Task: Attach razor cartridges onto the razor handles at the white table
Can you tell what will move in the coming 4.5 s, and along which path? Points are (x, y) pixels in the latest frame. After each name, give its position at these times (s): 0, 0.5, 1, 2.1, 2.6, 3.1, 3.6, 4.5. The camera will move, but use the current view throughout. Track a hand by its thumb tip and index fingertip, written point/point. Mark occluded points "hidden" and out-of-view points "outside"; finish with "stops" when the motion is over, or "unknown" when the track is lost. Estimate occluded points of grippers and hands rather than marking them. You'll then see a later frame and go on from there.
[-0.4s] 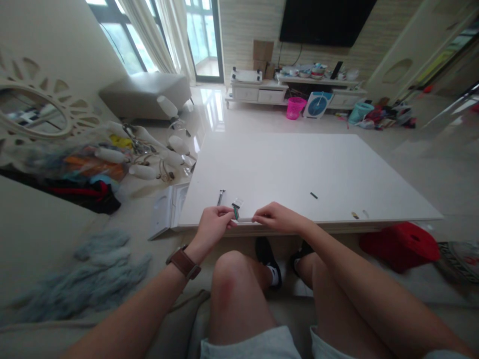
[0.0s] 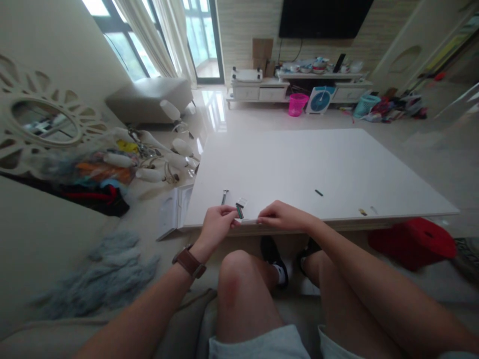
beige toothbrush: (256, 220) (252, 223) (252, 243) (278, 193) (270, 209) (259, 237) (272, 219) (265, 193)
right hand: (259, 219)/(262, 226) (258, 226)/(256, 226) (260, 234)/(259, 235) (280, 200)/(280, 201) (276, 213)/(276, 211) (267, 233)/(265, 230) (280, 220)/(279, 217) (268, 194)/(269, 195)

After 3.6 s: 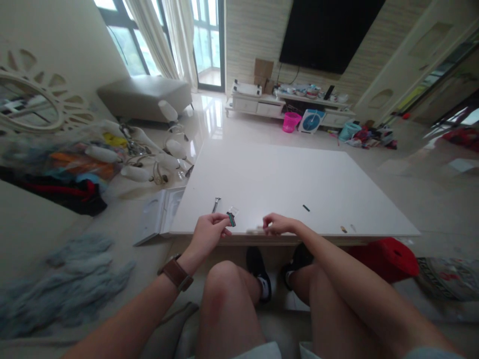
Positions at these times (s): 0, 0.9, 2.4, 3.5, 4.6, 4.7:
beige toothbrush: (261, 230) (257, 203) (254, 203) (249, 212) (318, 200) (321, 205)
dark green razor cartridge: (231, 221) (232, 221) (236, 223) (238, 221) (309, 210) (313, 214)
right hand: (269, 231)/(269, 228) (260, 205)/(260, 205) (245, 213)/(243, 209) (235, 226)/(236, 220) (310, 209)/(309, 208) (315, 214)/(315, 214)

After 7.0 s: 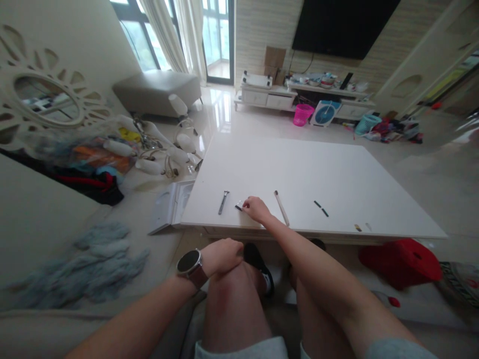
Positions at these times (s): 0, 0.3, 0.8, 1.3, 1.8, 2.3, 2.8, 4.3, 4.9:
dark green razor cartridge: (239, 207) (237, 207) (239, 209) (239, 212) (239, 212) (234, 210) (235, 204) (226, 211) (229, 215)
left hand: (240, 257)/(240, 258) (240, 256)/(240, 257) (241, 257)/(241, 257) (241, 257)/(241, 256) (240, 256)/(240, 257) (241, 258)/(240, 257) (244, 248)/(244, 248) (242, 210)/(242, 207) (243, 210)/(243, 210)

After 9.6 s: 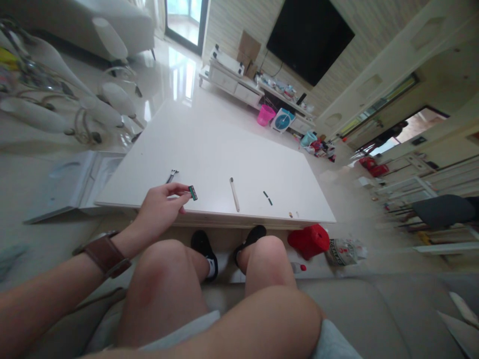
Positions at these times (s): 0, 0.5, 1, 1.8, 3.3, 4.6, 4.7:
beige toothbrush: (235, 194) (235, 194) (235, 193) (236, 191) (204, 192) stops

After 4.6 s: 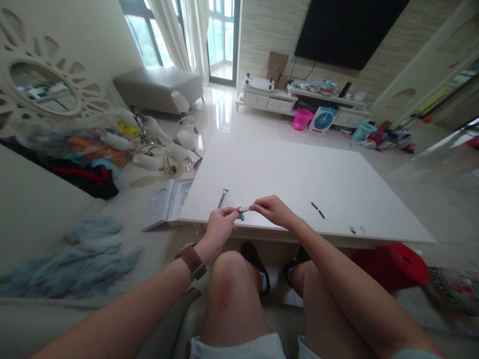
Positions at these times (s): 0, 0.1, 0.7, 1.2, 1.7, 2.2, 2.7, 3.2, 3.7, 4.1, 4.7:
beige toothbrush: (254, 207) (255, 207) (256, 207) (255, 208) (255, 212) (257, 212) (263, 202) (260, 212) (266, 202) (265, 205) (260, 210)

